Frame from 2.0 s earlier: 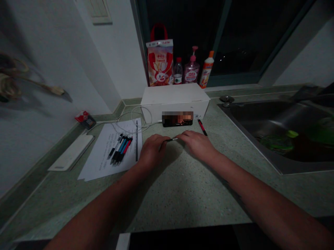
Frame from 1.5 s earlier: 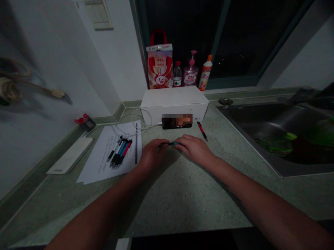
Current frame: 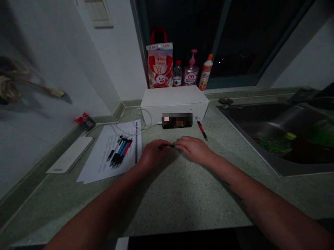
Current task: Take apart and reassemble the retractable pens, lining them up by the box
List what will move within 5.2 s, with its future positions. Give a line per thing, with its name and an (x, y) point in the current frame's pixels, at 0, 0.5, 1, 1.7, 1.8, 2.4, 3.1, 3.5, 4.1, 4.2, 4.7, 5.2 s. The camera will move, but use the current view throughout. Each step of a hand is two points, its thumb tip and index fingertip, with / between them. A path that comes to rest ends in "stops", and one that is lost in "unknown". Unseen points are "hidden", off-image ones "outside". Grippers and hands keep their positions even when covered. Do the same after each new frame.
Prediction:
blue retractable pen: (175, 146) (177, 146) (177, 146) (177, 145) (177, 145) (177, 144) (177, 143) (176, 144) (177, 138) (179, 140) stops
left hand: (167, 146)/(170, 147) (167, 146)/(170, 146) (167, 147)/(171, 149) (168, 145)/(169, 139) (168, 144)/(169, 143) (167, 144)/(168, 144) (168, 145)/(167, 143) (168, 145)/(168, 145) (168, 145)/(165, 145) (172, 152)/(170, 151) (176, 159)/(174, 158) (175, 157)/(174, 157)
right hand: (176, 147)/(174, 148) (176, 148)/(174, 144) (176, 148)/(174, 147) (175, 147)/(174, 145) (176, 147)/(175, 144) (176, 146)/(175, 145) (176, 146)/(175, 145) (176, 146)/(174, 146) (182, 133)/(183, 131) (181, 132)/(184, 127) (180, 134)/(184, 128) (179, 136)/(181, 125)

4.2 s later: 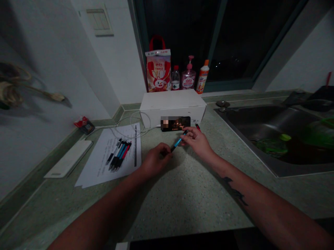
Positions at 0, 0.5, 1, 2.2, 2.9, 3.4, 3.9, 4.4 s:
blue retractable pen: (178, 142) (179, 144) (178, 143) (203, 131) (201, 130) stops
left hand: (171, 154)/(169, 154) (175, 161)/(173, 161) (174, 160)/(173, 160) (171, 156)/(173, 151) (170, 154)/(172, 149) (162, 148)/(164, 143) (127, 144)/(127, 145) (135, 148)/(136, 147)
right hand: (180, 135)/(182, 130) (178, 137)/(182, 131) (178, 138)/(180, 128) (206, 135)/(206, 133) (198, 134)/(202, 131) (200, 134)/(202, 131) (198, 133)/(202, 131) (196, 130)/(196, 129)

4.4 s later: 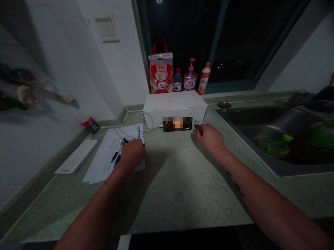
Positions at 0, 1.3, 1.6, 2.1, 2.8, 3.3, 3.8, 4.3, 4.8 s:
red retractable pen: hidden (173, 143) (175, 145) (175, 148) (181, 143) (183, 138) (177, 145) (185, 134) (178, 141)
black pen grip section: hidden (163, 145) (165, 146) (167, 147) (163, 146) (159, 141) (167, 151) (169, 153) (173, 160)
thin white pen refill: hidden hidden hidden hidden (173, 145) (173, 139) (174, 148) (179, 151) (182, 158)
left hand: (139, 147)/(140, 147) (165, 145)/(168, 145) (167, 147)/(170, 147) (168, 148)/(171, 147) (165, 145)/(167, 149) (161, 141)/(163, 141) (169, 151)/(173, 149) (171, 154)/(174, 154) (173, 144)/(175, 147)
right hand: (197, 131)/(198, 129) (179, 143)/(179, 142) (177, 146)/(177, 146) (177, 146)/(177, 152) (180, 145)/(179, 145) (183, 139)/(180, 139) (177, 146)/(174, 147) (184, 136)/(181, 135) (176, 146)/(171, 146)

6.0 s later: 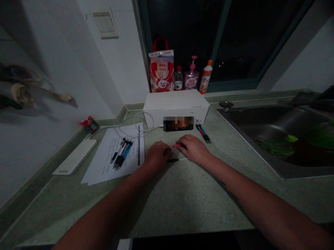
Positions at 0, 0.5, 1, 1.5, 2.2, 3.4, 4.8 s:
black pen grip section: (173, 160) (173, 160) (171, 157) (166, 150) (164, 150) (166, 151) (175, 147)
thin white pen refill: (183, 159) (183, 159) (178, 154) (176, 147) (177, 148) (176, 154) (174, 156)
left hand: (170, 152)/(171, 151) (171, 150)/(172, 150) (173, 158)/(174, 157) (167, 152)/(170, 150) (165, 151)/(168, 151) (172, 151)/(173, 146) (171, 148)/(173, 150)
right hand: (178, 147)/(178, 145) (178, 148)/(176, 146) (177, 153)/(177, 153) (183, 145)/(182, 148) (186, 145)/(184, 148) (176, 155)/(173, 150) (178, 146)/(178, 149)

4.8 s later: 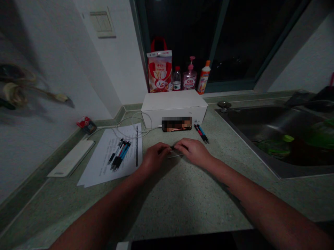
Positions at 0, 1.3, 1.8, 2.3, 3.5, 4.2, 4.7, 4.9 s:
black pen grip section: (173, 148) (178, 151) (177, 162) (178, 163) (177, 150) (173, 147) stops
left hand: (169, 148)/(170, 150) (162, 146)/(164, 146) (160, 153)/(163, 153) (160, 152)/(162, 153) (170, 151)/(171, 150) stops
right hand: (176, 147)/(175, 149) (175, 154)/(173, 151) (174, 167)/(172, 164) (174, 168)/(174, 164) (174, 152)/(173, 150) (174, 148)/(174, 149) (175, 152)/(174, 146) (175, 147)/(175, 150)

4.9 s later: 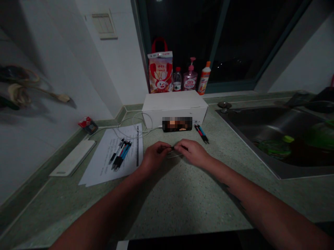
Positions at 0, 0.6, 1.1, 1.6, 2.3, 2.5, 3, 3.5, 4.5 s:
black pen grip section: (174, 148) (176, 149) (173, 151) (182, 164) stops
left hand: (170, 149)/(170, 149) (169, 149)/(170, 149) (171, 153)/(173, 152) (174, 162)/(175, 160) (163, 154)/(165, 156) (164, 154)/(166, 156) (169, 154)/(170, 153) (170, 152)/(171, 153) (168, 151)/(169, 153)
right hand: (175, 148)/(176, 151) (175, 152)/(175, 148) (175, 148)/(177, 154) (179, 154)/(178, 154) (180, 153)/(180, 155) (181, 153)/(180, 154) (178, 153)/(178, 153) (181, 148)/(180, 149) (180, 150)/(178, 150)

